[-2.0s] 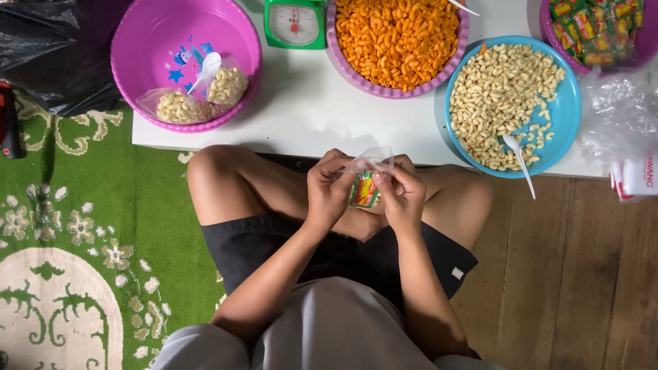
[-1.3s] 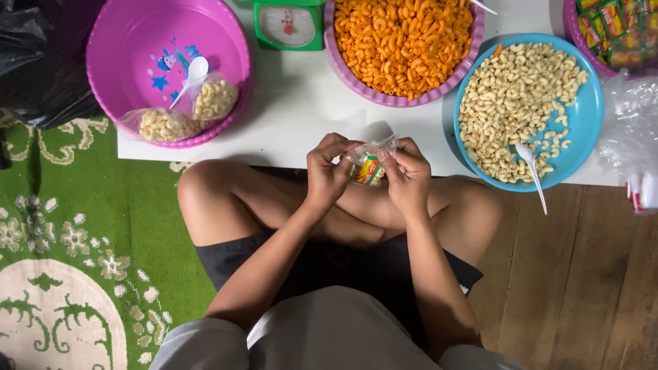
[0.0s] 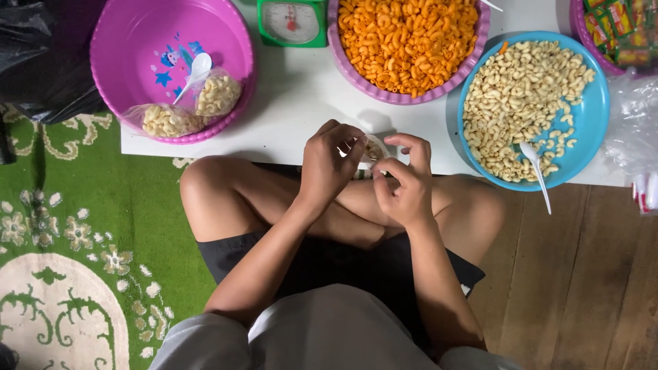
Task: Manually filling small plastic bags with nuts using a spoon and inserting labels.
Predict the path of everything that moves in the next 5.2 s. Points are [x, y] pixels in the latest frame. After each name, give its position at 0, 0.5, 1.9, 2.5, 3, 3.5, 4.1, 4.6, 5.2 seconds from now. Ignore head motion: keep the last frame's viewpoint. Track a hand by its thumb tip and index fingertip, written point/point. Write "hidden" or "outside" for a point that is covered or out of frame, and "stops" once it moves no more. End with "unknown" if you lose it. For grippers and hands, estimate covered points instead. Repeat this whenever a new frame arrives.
white plastic spoon: [536, 166] [536, 166] [533, 162] [569, 134] [555, 142] [498, 140] [394, 140] [393, 144] [526, 143]
right hand: [377, 165]/[379, 175] [399, 152]/[400, 143] [534, 174]/[547, 170] [570, 149]/[566, 138] [555, 155]/[548, 158] [508, 160]/[508, 146] [407, 155]/[402, 145] [405, 158]/[399, 154] [531, 160]/[532, 152]

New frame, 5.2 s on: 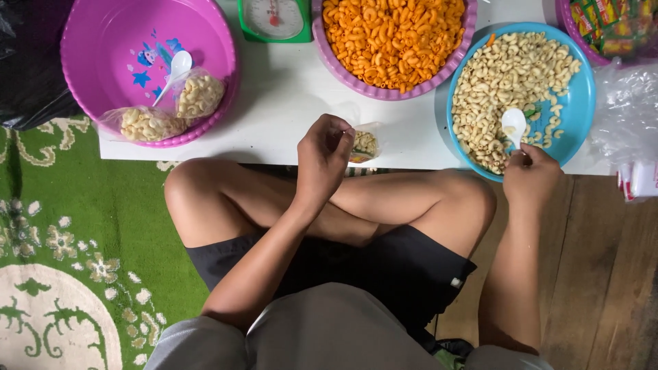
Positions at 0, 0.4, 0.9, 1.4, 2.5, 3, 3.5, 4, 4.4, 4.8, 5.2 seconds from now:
small clear bag of nuts with label: [363, 145] [363, 145] [358, 147] [370, 205] [369, 249] [373, 251] [367, 243] [366, 242] [364, 240] [369, 239] [370, 235]
white plastic spoon: [515, 135] [512, 140] [511, 151] stops
left hand: [349, 132]/[350, 135] [349, 132]/[349, 138] [344, 138]/[346, 136] [363, 192]/[365, 183] [369, 229]/[370, 226] [361, 232]/[369, 232] [356, 224]/[364, 224] [362, 224]/[367, 223] [361, 222]/[367, 222] [373, 234]/[371, 222] [366, 225]/[370, 224]
right hand: [520, 152]/[521, 144] [519, 155]/[523, 154] [372, 143]/[370, 139] [403, 181]/[395, 184] [379, 229]/[375, 226] [392, 228]/[383, 232] [390, 239]/[379, 215] [375, 232]/[381, 208] [368, 232]/[376, 210] [381, 214]/[380, 212] [387, 209]/[387, 207]

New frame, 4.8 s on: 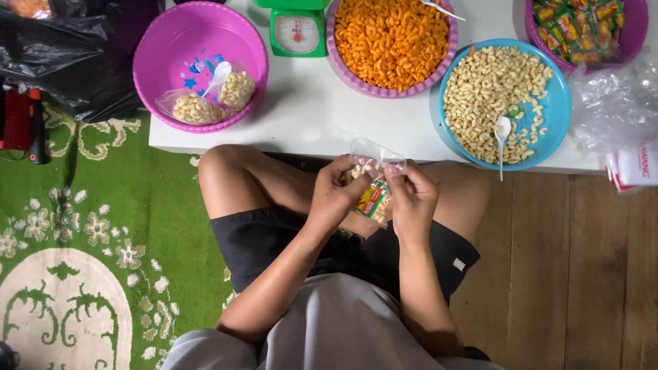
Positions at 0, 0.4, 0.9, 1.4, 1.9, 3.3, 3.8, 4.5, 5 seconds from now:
small clear bag of nuts with label: [374, 188] [375, 186] [369, 182] [384, 165] [381, 170] [370, 186] stops
left hand: [377, 175]/[375, 169] [371, 172]/[374, 172] [357, 153]/[366, 167] [353, 146]/[382, 144] [354, 150]/[365, 145] [371, 161]/[374, 155] [376, 164]/[377, 162] [373, 159]/[372, 163] [378, 165]/[373, 164]
right hand: [385, 170]/[384, 168] [390, 166]/[390, 164] [390, 165]/[387, 165] [369, 169]/[389, 143] [395, 166]/[403, 145] [382, 164]/[381, 167] [368, 171]/[372, 170] [389, 168]/[392, 167] [381, 167]/[379, 166]

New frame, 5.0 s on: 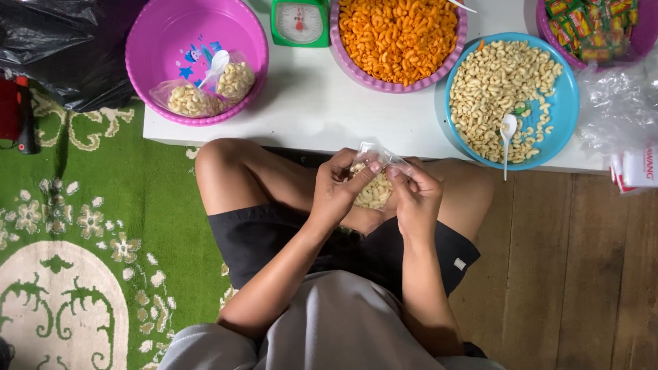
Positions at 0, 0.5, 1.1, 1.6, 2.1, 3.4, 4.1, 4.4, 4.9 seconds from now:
small clear bag of nuts with label: [374, 183] [374, 180] [376, 182] [373, 181] [370, 150] [369, 129] [377, 124] [380, 116] [383, 113]
white plastic spoon: [507, 139] [507, 139] [507, 139] [507, 139] [507, 139] [507, 139] [507, 139] [510, 132] [535, 135]
left hand: [383, 166]/[378, 165] [380, 159]/[380, 157] [374, 160]/[377, 161] [374, 162]/[374, 165] [370, 141]/[366, 130] [373, 120]/[360, 109] [360, 117]/[360, 114] [368, 102]/[365, 111] [373, 100]/[371, 98]
right hand: [385, 167]/[384, 166] [385, 166]/[382, 161] [395, 164]/[389, 162] [380, 166]/[378, 163] [386, 141]/[381, 143] [390, 120]/[386, 118] [408, 120]/[410, 106] [510, 132]/[518, 132] [539, 148]/[542, 147]

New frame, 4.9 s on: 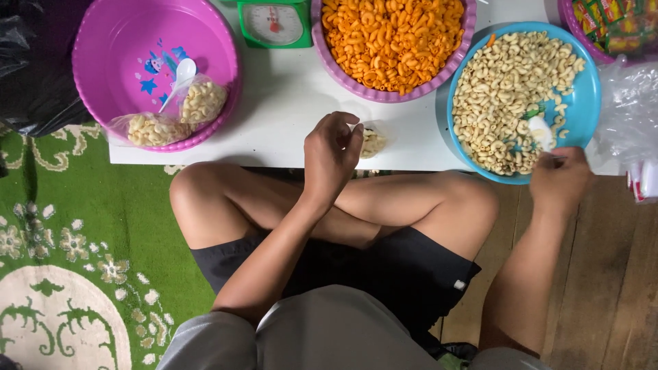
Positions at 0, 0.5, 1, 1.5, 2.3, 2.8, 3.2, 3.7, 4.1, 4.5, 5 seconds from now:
small clear bag of nuts with label: [371, 142] [370, 140] [370, 139] [368, 141] [362, 141] [365, 160] [359, 207] [363, 237] [362, 229] [359, 227] [359, 221]
white plastic spoon: [545, 141] [528, 141] [520, 139] [398, 130] [503, 128] [520, 151] [522, 167] stops
left hand: [359, 128]/[357, 124] [357, 127]/[358, 125] [357, 122]/[359, 127] [351, 123]/[357, 128] [347, 127]/[352, 130] [355, 152]/[363, 151] [359, 195]/[364, 192] [368, 217]/[371, 210] [369, 216]/[367, 205] [366, 213]/[365, 209] [361, 206]/[363, 202]
right hand: [548, 155]/[552, 154] [528, 156]/[529, 146] [526, 160]/[526, 145] [417, 152]/[409, 138] [505, 152]/[504, 140] [486, 166]/[502, 148] [359, 196]/[355, 185] [380, 213]/[370, 208] [376, 211]/[371, 207] [370, 212]/[371, 207] [380, 204]/[376, 195]

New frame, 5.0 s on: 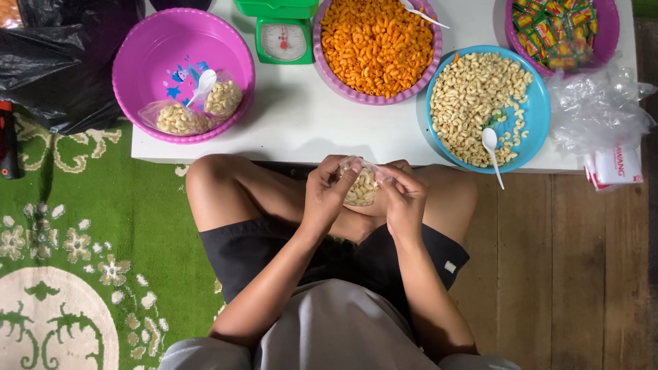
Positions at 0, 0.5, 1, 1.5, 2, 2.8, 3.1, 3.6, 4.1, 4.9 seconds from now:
small clear bag of nuts with label: [360, 185] [359, 186] [360, 187] [362, 186] [361, 186] [358, 185] [357, 179] [353, 153] [359, 151] [363, 148]
left hand: [362, 167]/[362, 166] [358, 167]/[359, 172] [358, 168]/[361, 172] [360, 169]/[363, 171] [358, 170]/[362, 169] [358, 170]/[360, 166] [355, 164]/[361, 160] [351, 149]/[347, 129] [346, 134]/[352, 134] [347, 137]/[347, 133]
right hand: [376, 172]/[373, 165] [374, 172]/[372, 166] [375, 172]/[370, 167] [376, 171]/[373, 166] [372, 174]/[371, 169] [362, 178]/[364, 171] [364, 169]/[363, 162] [369, 148]/[361, 142] [373, 146]/[368, 137] [382, 140]/[377, 134]

